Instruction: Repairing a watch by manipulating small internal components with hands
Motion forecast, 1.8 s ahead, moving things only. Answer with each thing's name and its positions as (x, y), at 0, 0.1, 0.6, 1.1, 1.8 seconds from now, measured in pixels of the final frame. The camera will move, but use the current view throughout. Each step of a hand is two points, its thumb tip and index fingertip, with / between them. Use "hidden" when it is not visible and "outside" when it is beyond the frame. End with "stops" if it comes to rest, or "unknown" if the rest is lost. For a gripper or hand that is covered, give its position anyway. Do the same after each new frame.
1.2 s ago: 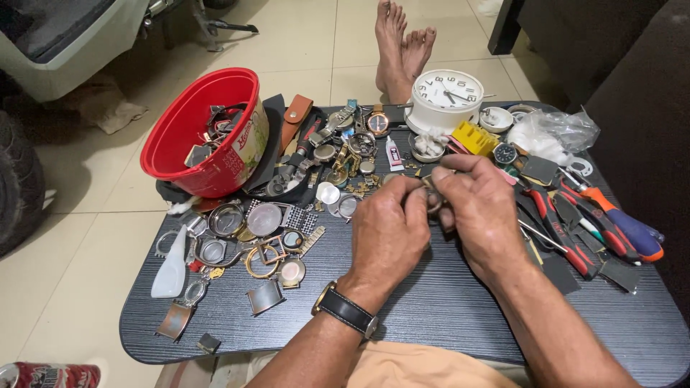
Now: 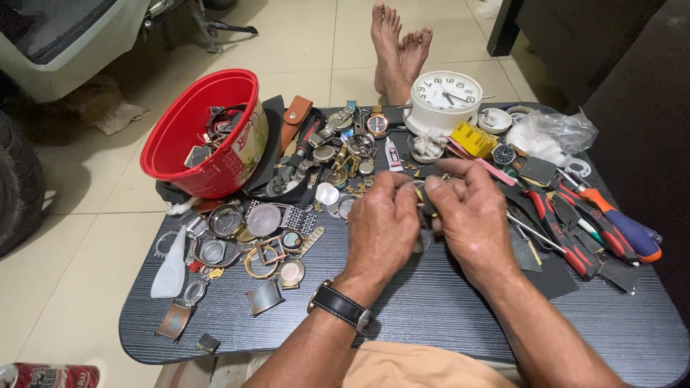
small dark sanding pad: (422, 193) (434, 185) (422, 190) (427, 191) (434, 183)
left hand: (399, 189)/(410, 187) (413, 195)/(421, 195) (403, 189)/(410, 191) (408, 191)/(417, 191) (413, 191)/(419, 198)
right hand: (433, 184)/(441, 168) (445, 174)/(450, 166) (432, 181)/(438, 168) (438, 179)/(444, 169) (449, 170)/(454, 163)

